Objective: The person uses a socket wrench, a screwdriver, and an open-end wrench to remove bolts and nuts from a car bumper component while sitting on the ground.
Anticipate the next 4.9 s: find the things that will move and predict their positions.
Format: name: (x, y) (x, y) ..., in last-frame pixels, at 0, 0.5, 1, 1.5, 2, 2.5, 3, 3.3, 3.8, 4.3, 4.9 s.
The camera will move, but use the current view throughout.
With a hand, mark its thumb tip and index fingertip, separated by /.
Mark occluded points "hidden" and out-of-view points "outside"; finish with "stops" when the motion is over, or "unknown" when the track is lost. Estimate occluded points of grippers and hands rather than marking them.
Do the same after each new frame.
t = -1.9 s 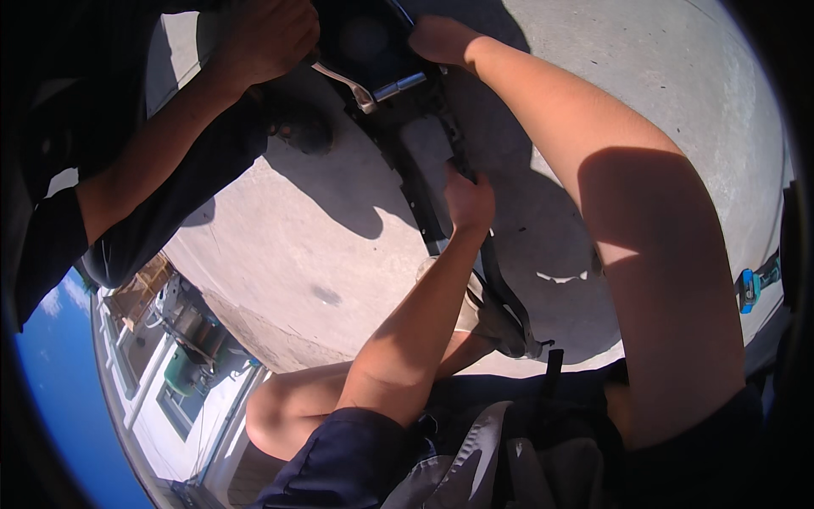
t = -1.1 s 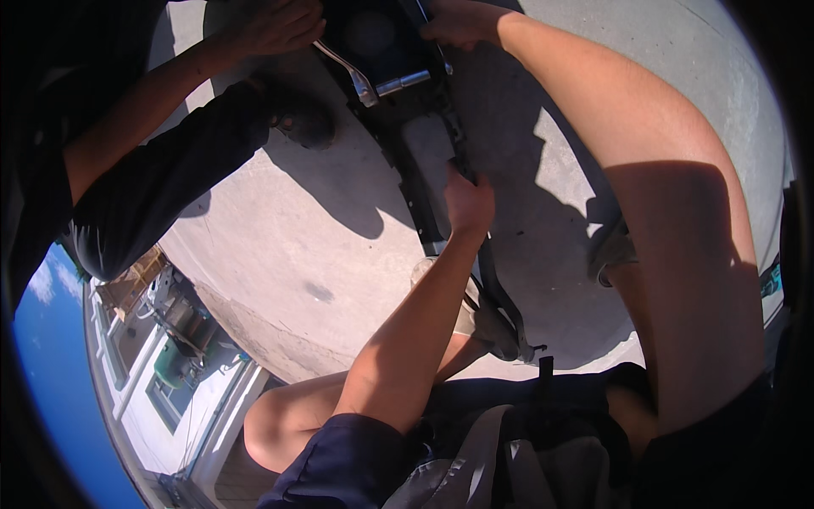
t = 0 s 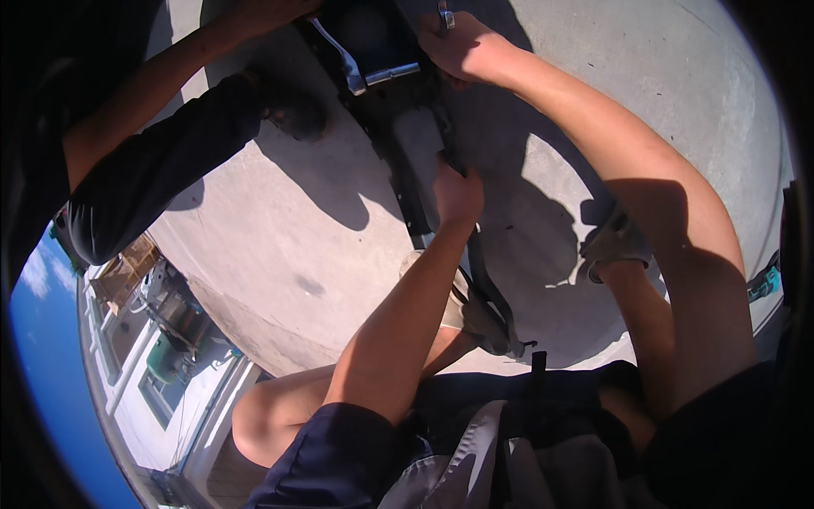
silver combination wrench: (444, 23) (470, 47) (477, 64) (493, 58) (514, 46) (486, 73) (485, 91) (486, 96) (513, 46) (446, 123) (435, 83)
black metal bumper beam with holes: (384, 66) (388, 64) (388, 66) (413, 85) (422, 83) (391, 57) (384, 58) (378, 56) (379, 56) (372, 64) (385, 58)
left hand: (467, 167)/(454, 154) (467, 166)/(450, 150) (470, 166)/(453, 153) (473, 166)/(452, 152) (482, 160)/(466, 153) (473, 164)/(451, 150) (469, 167)/(453, 151) (469, 166)/(453, 150) (472, 168)/(457, 154) (478, 166)/(460, 153) (485, 166)/(468, 149)
right hand: (429, 36)/(432, 55) (439, 45)/(446, 49) (446, 55)/(449, 57) (452, 46)/(450, 52) (462, 44)/(462, 46) (451, 58)/(455, 59) (454, 69)/(455, 65) (458, 68)/(458, 60) (474, 34)/(484, 54) (462, 147)/(471, 141) (422, 159)/(430, 156)

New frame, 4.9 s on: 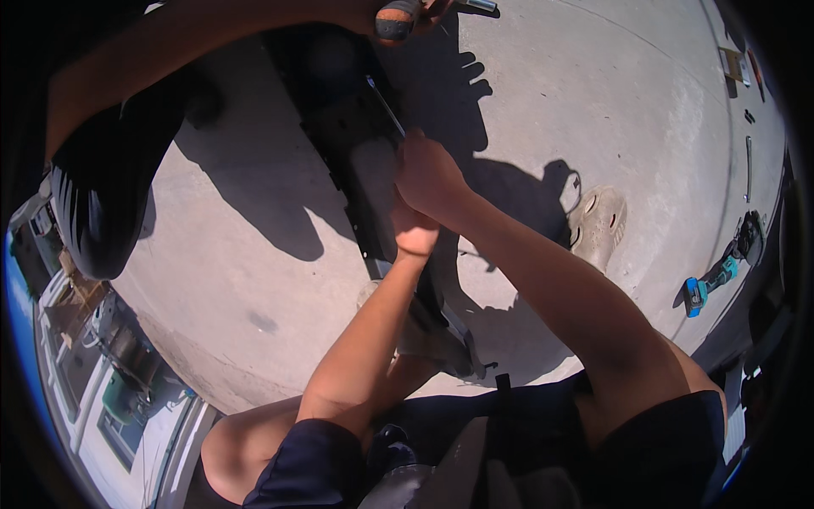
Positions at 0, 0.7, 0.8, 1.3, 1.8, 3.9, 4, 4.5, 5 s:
silver combination wrench: (392, 115) (344, 198) (398, 120) (354, 188) (430, 119) (446, 101) (426, 117) (444, 111) (423, 120)
left hand: (436, 195)/(419, 179) (436, 190)/(417, 175) (438, 186)/(420, 171) (442, 198)/(422, 182) (428, 190)/(411, 184) (417, 190)/(407, 189) (417, 191)/(408, 191) (413, 195)/(408, 200) (416, 199)/(415, 209)
right hand: (378, 190)/(385, 187) (393, 185)/(396, 191) (391, 186)/(395, 193) (399, 173)/(407, 180) (434, 161)/(443, 175) (436, 140)/(438, 159) (435, 143)/(437, 161) (432, 145)/(433, 158) (431, 143)/(428, 169)

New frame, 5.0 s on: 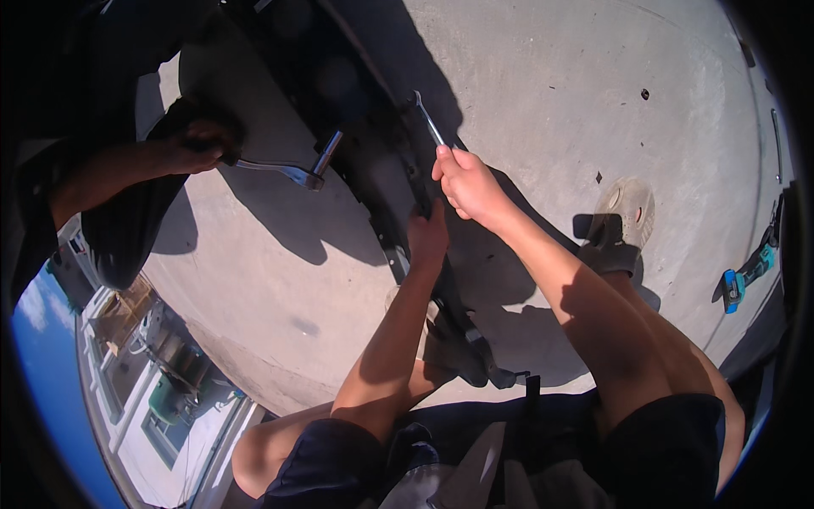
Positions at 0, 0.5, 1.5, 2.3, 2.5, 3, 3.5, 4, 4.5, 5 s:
silver combination wrench: (432, 127) (406, 146) (377, 172) (340, 183) (327, 190) (380, 87) (427, 43) (767, 253) (630, 79) (473, 60)
black metal bumper beam with holes: (350, 102) (330, 106) (310, 107) (328, 167) (313, 128) (326, 114) (345, 109) (339, 81) stops
left hand: (440, 204)/(441, 214) (428, 210)/(428, 239) (407, 232)/(410, 240) (387, 230)/(394, 237) (386, 224)/(388, 227) (430, 214)/(430, 247) (437, 203)/(415, 209) (382, 314)/(365, 304) (458, 250)/(428, 262) (454, 224)/(452, 239)
right hand: (443, 150)/(443, 176) (417, 173)/(431, 189) (385, 196)/(399, 227) (359, 207)/(379, 234) (352, 214)/(367, 239) (386, 103)/(395, 126) (441, 55)/(483, 85) (716, 256)/(727, 296) (647, 146)/(654, 182) (505, 69)/(526, 94)

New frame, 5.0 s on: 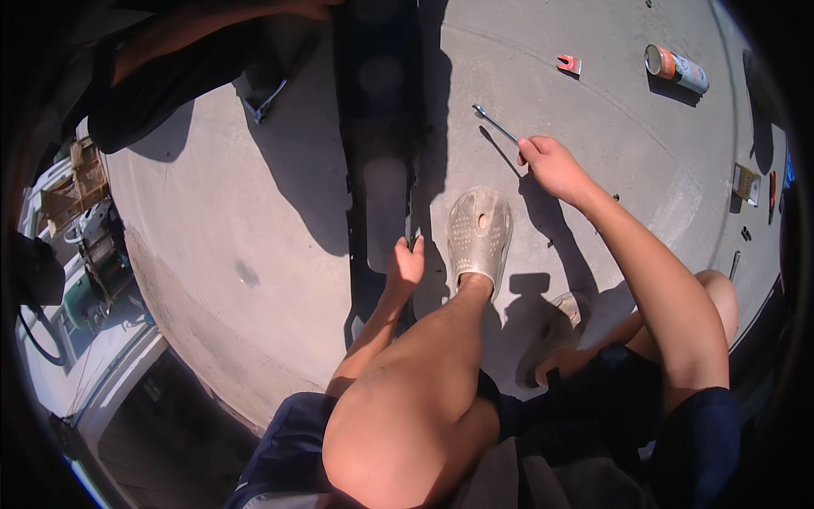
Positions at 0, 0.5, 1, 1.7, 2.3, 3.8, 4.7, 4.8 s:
silver combination wrench: (501, 130) (511, 151) (539, 145) (660, 201) (655, 212) stops
black metal bumper beam with holes: (380, 83) (376, 99) (377, 93) (377, 60) (392, 67) stops
small metal bolt: hidden hidden hidden hidden (523, 160) (555, 184) (495, 168) (499, 168)
small metal nut: (616, 197) (616, 197) (616, 197) (616, 197) (600, 184) (569, 186) (601, 203) (601, 203)
left hand: (420, 237)/(413, 248) (413, 238)/(411, 259) (417, 246)/(407, 258) (425, 126)/(433, 118) (517, 159)/(512, 148) (546, 185)/(542, 174) (493, 172)/(486, 164) (495, 171)/(488, 164)
right hand: (518, 141)/(523, 164) (527, 163)/(528, 185) (558, 160)/(559, 179) (652, 225)/(656, 225) (598, 186)/(602, 187) (572, 189)/(572, 184) (610, 215)/(630, 204) (604, 216)/(620, 200)

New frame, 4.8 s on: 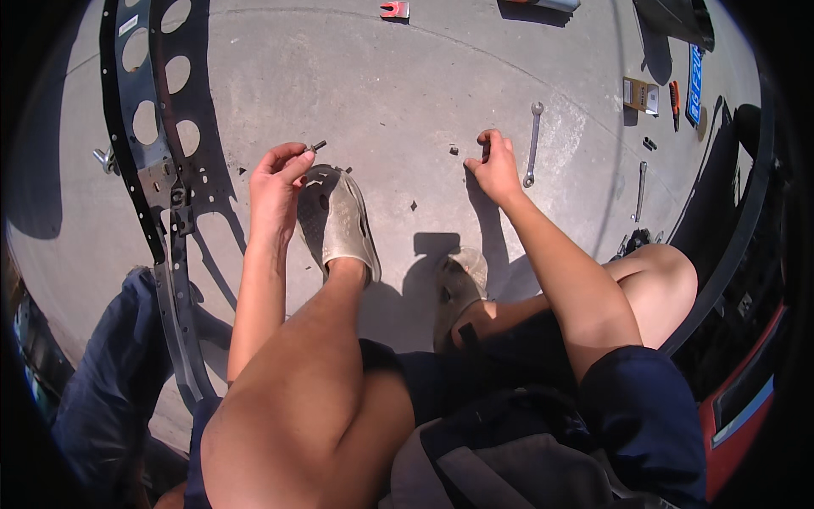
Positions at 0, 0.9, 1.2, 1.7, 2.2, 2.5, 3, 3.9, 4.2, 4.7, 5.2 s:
small metal bolt: (315, 148) (348, 135) (350, 139) (352, 146) (357, 147) (358, 147) (360, 145) (369, 138) (369, 128) hidden hidden
small metal nut: (453, 150) (353, 132) (351, 139) (357, 148) (347, 155) (350, 156) (361, 147) (376, 141) (391, 127) hidden hidden
left hand: (310, 153)/(303, 147) (338, 143)/(334, 137) (336, 143)/(337, 142) (344, 154)/(339, 140) (356, 156)/(348, 144) (355, 157)/(348, 145) (355, 153)/(349, 139) (358, 146)/(353, 130) (354, 133)/(349, 122) (265, 124)/(277, 120) (217, 215)/(224, 219)
right hand: (469, 163)/(485, 140) (367, 137)/(364, 118) (367, 144)/(363, 126) (361, 140)/(367, 156) (366, 133)/(373, 148) (371, 130)/(378, 146) (368, 131)/(375, 155) (375, 127)/(385, 156) (378, 142)/(377, 127) (676, 111)/(672, 117) (629, 100)/(629, 105)

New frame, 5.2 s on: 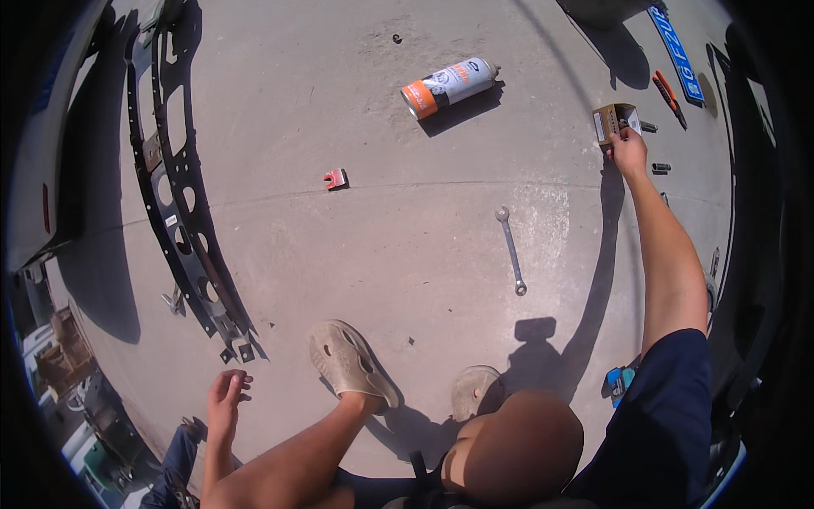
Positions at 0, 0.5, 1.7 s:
black metal bumper beam with holes: (163, 191) (163, 191) (183, 237)
small cardboard box of bolts: (616, 123) (469, 196) (438, 210)
left hand: (237, 376)/(245, 376) (295, 377)/(296, 383) (266, 366)/(253, 356)
right hand: (608, 132)/(612, 137) (471, 239)/(474, 219) (487, 208)/(484, 196)

